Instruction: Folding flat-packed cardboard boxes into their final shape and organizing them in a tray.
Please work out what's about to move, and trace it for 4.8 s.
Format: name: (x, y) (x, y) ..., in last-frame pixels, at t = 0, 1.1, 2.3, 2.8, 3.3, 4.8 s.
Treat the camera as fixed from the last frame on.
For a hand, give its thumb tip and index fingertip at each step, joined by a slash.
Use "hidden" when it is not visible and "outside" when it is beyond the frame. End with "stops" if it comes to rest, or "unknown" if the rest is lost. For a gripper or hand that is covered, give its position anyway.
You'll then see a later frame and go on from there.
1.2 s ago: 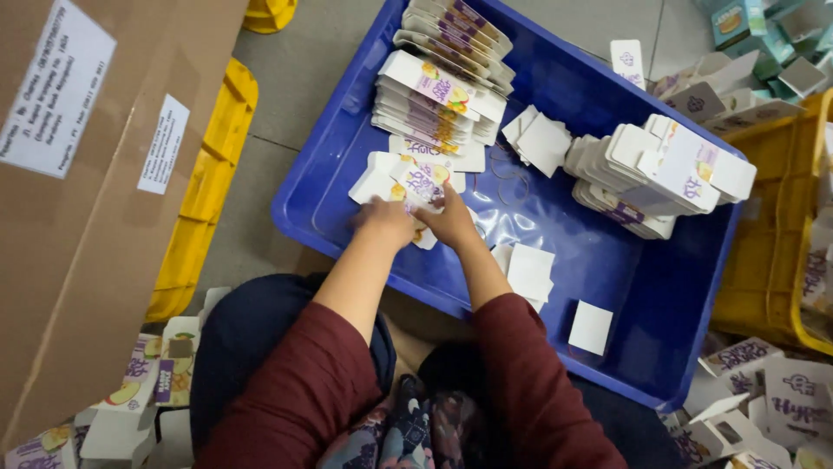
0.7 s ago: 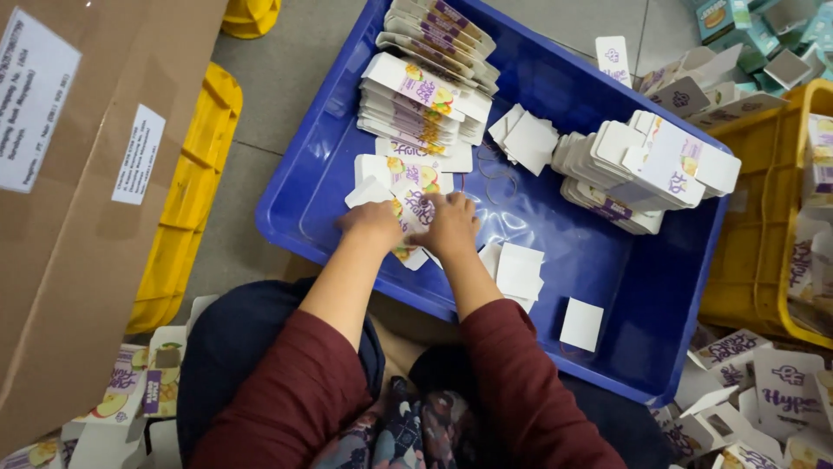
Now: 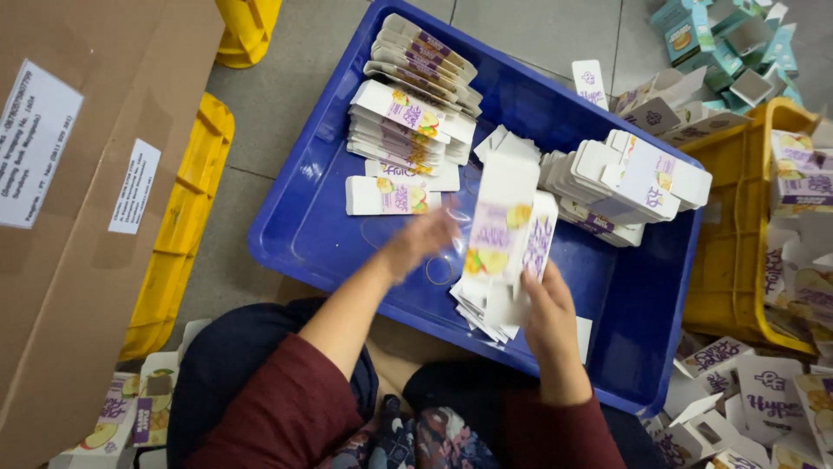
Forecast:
white and purple Hype carton: (510, 232) (473, 257) (477, 290) (463, 305) stops
left hand: (451, 234)/(461, 213) (470, 256)/(473, 229) (484, 265)/(491, 239) (483, 272)/(493, 253) (492, 271)/(502, 235) (480, 265)/(496, 247)
right hand: (527, 272)/(527, 249) (473, 284)/(515, 245) (528, 277)/(500, 270) (530, 262)/(514, 248) (516, 272)/(516, 247) (506, 277)/(505, 255)

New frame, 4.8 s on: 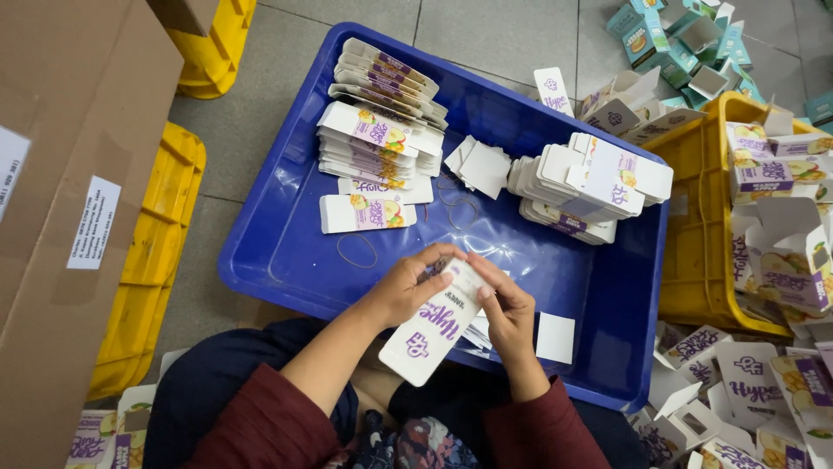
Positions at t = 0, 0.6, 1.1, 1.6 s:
white and purple Hype carton: (435, 319) (449, 294) (451, 229) (441, 236)
left hand: (448, 276)/(463, 257) (433, 243)/(442, 238) (438, 267)/(429, 212) (423, 270)/(425, 219)
right hand: (476, 286)/(473, 264) (464, 303)/(456, 267) (501, 304)/(523, 249) (485, 322)/(494, 260)

